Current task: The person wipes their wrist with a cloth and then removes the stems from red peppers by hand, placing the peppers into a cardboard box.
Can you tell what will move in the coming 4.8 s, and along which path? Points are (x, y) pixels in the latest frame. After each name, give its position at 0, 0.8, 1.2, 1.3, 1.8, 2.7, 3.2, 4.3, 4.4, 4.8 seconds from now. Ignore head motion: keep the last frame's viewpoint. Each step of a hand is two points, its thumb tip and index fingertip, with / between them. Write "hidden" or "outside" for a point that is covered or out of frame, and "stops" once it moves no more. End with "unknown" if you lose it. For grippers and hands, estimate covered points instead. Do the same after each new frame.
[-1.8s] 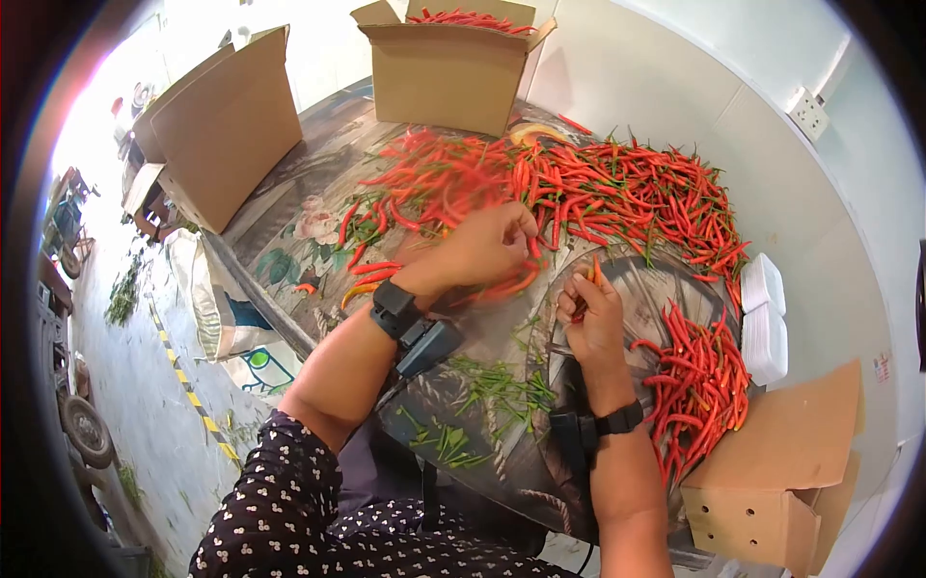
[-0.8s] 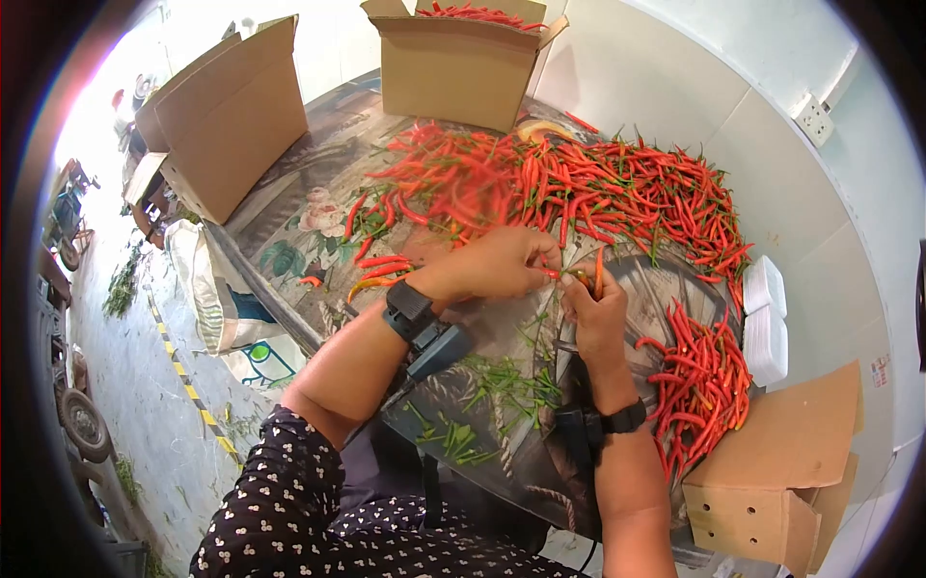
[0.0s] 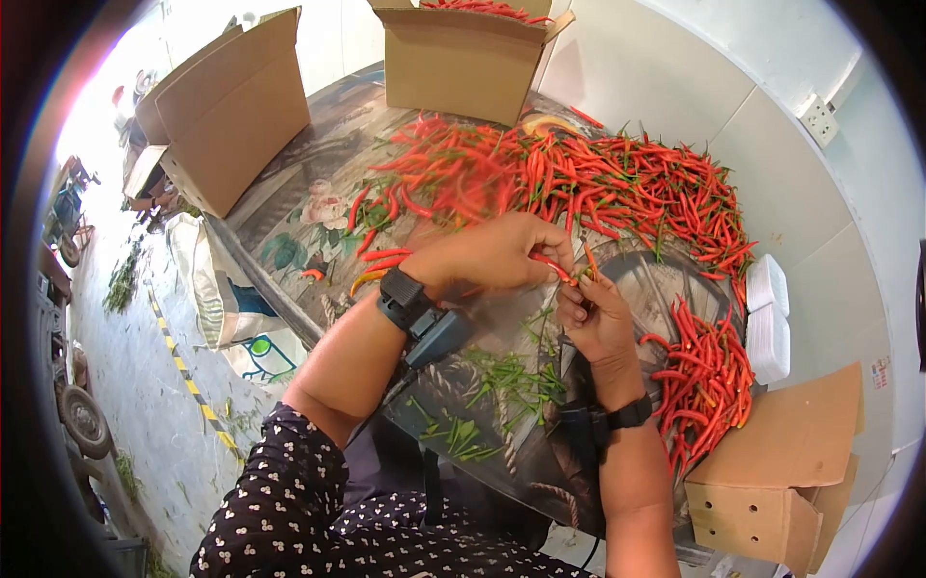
handful of red and orange chili peppers: (592, 266) (599, 276) (593, 304) (592, 304) (585, 285) (576, 289) (602, 283) (577, 295) (578, 297) (600, 292)
red chili pepper: (551, 266) (593, 279) (582, 319) (580, 322) (569, 334) hidden hidden hidden hidden hidden
red chili pepper: hidden hidden hidden hidden (557, 287) (562, 297) (587, 307) hidden hidden hidden
left hand: (551, 279)/(561, 269) (546, 258)/(555, 247) (537, 271)/(550, 256) (545, 264)/(553, 248) (569, 252)/(572, 255) (568, 249)/(558, 265) (548, 258)/(528, 255) (569, 264)/(560, 276) (575, 262)/(571, 275) (533, 293)/(524, 281)
right hand: (586, 278)/(577, 271) (608, 262)/(601, 275) (606, 262)/(598, 276) (599, 264)/(594, 276) (568, 273)/(563, 264) (560, 280)/(563, 261) (593, 272)/(593, 257) (568, 275)/(564, 266) (563, 274)/(558, 263) (593, 270)/(597, 268)

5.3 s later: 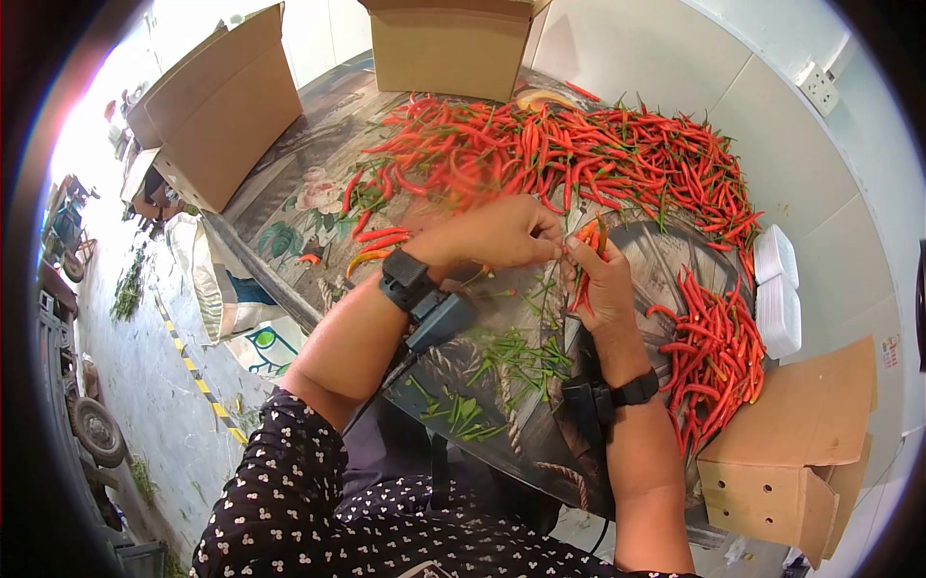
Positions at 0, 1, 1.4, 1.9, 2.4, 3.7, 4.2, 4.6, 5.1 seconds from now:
pile of green pepper stems: (518, 360) (518, 360) (518, 360) (518, 360) (518, 360) (518, 360) (520, 369) (398, 501) hidden
left hand: (552, 247)/(541, 249) (558, 244)/(563, 233) (550, 248)/(559, 239) (559, 254)/(561, 243) (547, 239)/(539, 237) (540, 246)/(540, 238) (524, 325)/(527, 318) (417, 341)/(425, 321) (481, 284)/(487, 258)
right hand: (575, 239)/(577, 240) (574, 240)/(571, 237) (599, 234)/(591, 237) (604, 231)/(593, 235) (596, 230)/(592, 228) (596, 277)/(596, 266) (556, 340)/(554, 331) (500, 418)/(481, 403) (565, 255)/(557, 248)

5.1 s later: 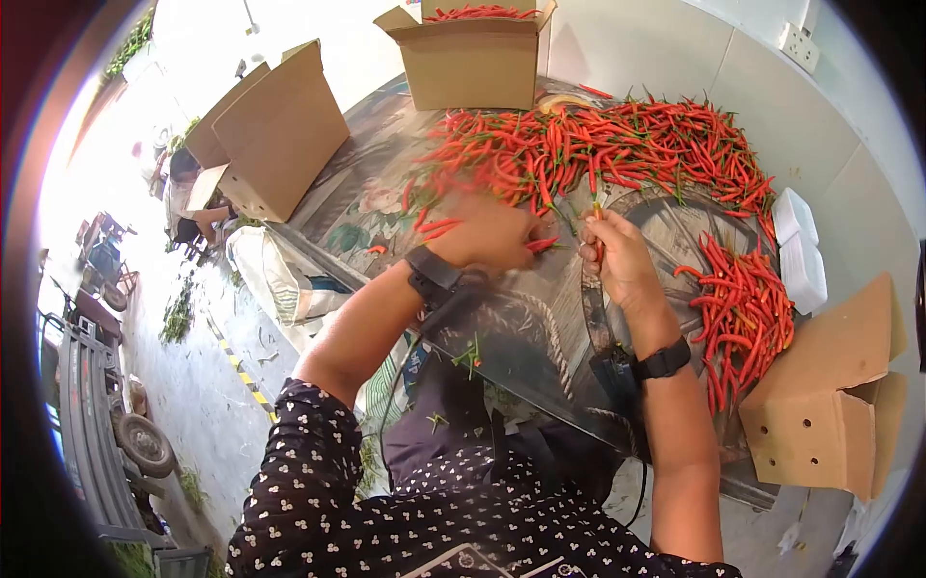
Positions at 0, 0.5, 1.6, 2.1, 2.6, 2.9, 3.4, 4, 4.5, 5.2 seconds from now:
handful of red chili peppers: (541, 244) (605, 206) (565, 262) (549, 269) (578, 241) (603, 232) (618, 236) (601, 237) (596, 240) (627, 220)
slim red chili pepper: hidden (580, 226) (560, 168) (549, 161) (537, 154) (580, 184) (586, 203) (584, 193) (582, 193) (589, 205)
left hand: (527, 257)/(530, 236) (597, 198)/(613, 197) (558, 149)/(568, 145) (526, 132)/(534, 128) (544, 147)/(553, 145) (586, 196)/(590, 195) (601, 224)/(602, 216) (596, 210)/(591, 211) (595, 207)/(589, 212) (588, 198)/(602, 206)
right hand: (591, 221)/(584, 217) (615, 207)/(607, 211) (570, 243)/(558, 265) (545, 258)/(530, 273) (582, 221)/(564, 236) (613, 209)/(591, 211) (632, 208)/(611, 204) (604, 219)/(604, 224) (588, 228)/(585, 228) (609, 217)/(604, 216)

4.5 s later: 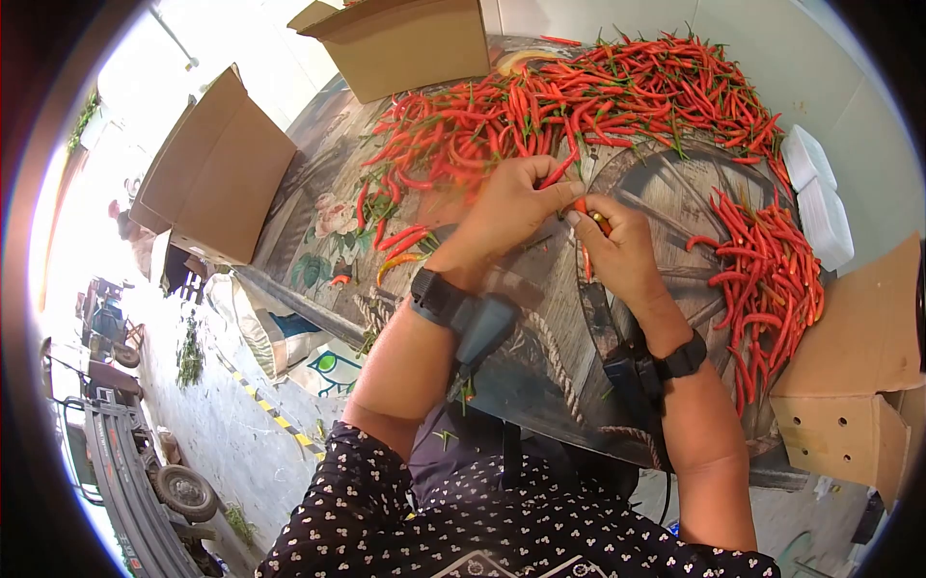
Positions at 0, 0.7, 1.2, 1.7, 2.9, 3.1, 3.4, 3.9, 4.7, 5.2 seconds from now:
handful of red chili peppers: (586, 228) (623, 197) (645, 190) (646, 190) (632, 216) (634, 217) (627, 212) (606, 213) (624, 215) (624, 219)
slim red chili pepper: (558, 172) (570, 188) (599, 195) (600, 195) (624, 218) hidden hidden hidden hidden hidden
red chili pepper: hidden hidden hidden hidden (542, 202) (558, 217) (562, 184) (586, 220) (615, 212) hidden
left hand: (579, 189)/(572, 194) (567, 179)/(587, 185) (578, 203)/(586, 203) (576, 209)/(573, 222) (534, 201)/(540, 191) (548, 217)/(553, 207) (559, 196)/(557, 186) (575, 182)/(567, 194) (506, 144)/(500, 149) (520, 208)/(512, 200)
right hand: (574, 215)/(571, 213) (598, 197)/(592, 196) (622, 185)/(624, 194) (626, 184)/(627, 188) (643, 185)/(634, 192) (629, 188)/(629, 194) (606, 196)/(613, 197) (575, 214)/(580, 203) (614, 197)/(603, 191) (615, 194)/(612, 196)

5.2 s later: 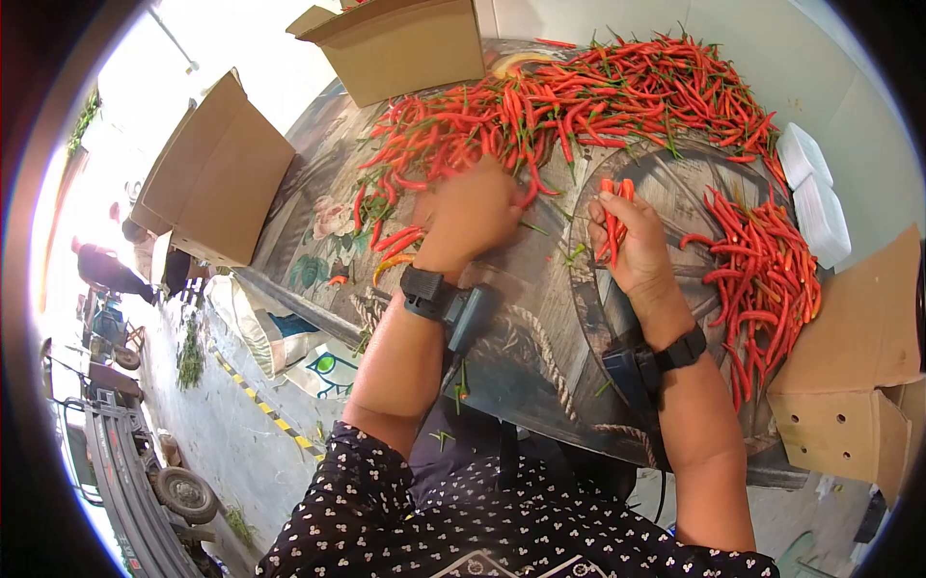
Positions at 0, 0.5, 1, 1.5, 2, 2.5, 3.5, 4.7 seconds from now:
handful of red chili peppers: (615, 217) (615, 218) (604, 224) (598, 229) (636, 216) (633, 215) (621, 218) (636, 212)
left hand: (513, 208)/(505, 201) (561, 214)/(552, 208) (564, 186)/(564, 185) (563, 188)/(564, 196) (536, 160)/(536, 179) (572, 154)/(567, 143) (588, 202)/(590, 193) (581, 206)/(578, 206)
right hand: (606, 192)/(603, 195) (589, 197)/(598, 200) (576, 209)/(570, 203) (569, 216)/(565, 202) (620, 190)/(616, 181) (629, 185)/(629, 188) (597, 188)/(594, 185) (632, 176)/(634, 182)

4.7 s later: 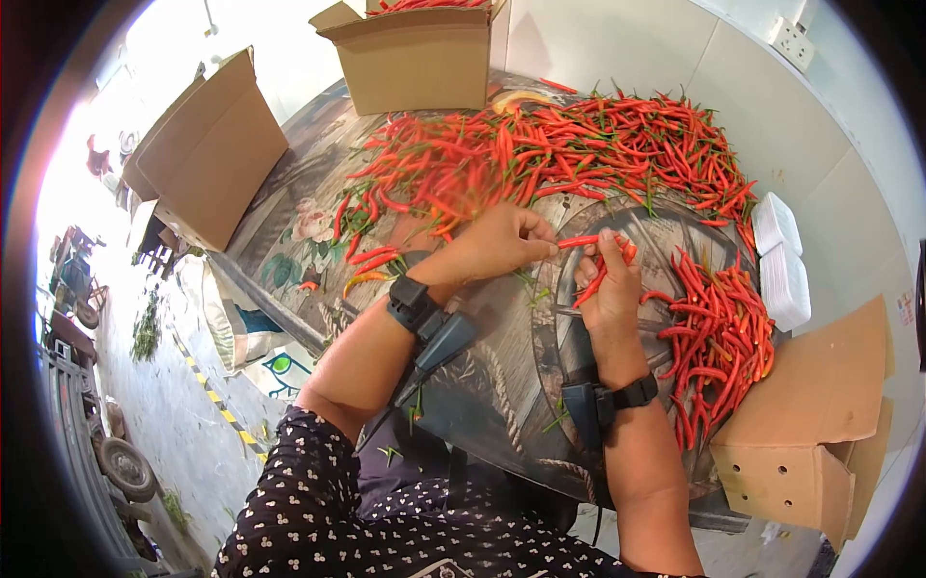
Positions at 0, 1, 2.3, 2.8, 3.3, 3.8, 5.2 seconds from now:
handful of red chili peppers: (605, 266) (597, 272) (595, 271) (590, 274) (588, 277) (591, 274) (597, 276)
left hand: (554, 253)/(550, 252) (563, 271)/(563, 270) (519, 262)/(523, 257) (540, 266)/(547, 264) (551, 252)/(548, 260) (545, 252)/(538, 260) (496, 291)/(511, 279)
right hand: (607, 231)/(607, 237) (608, 231)/(599, 241) (608, 235)/(596, 242) (593, 236)/(578, 240) (580, 239)/(571, 235) (574, 243)/(579, 245) (608, 240)/(599, 241)

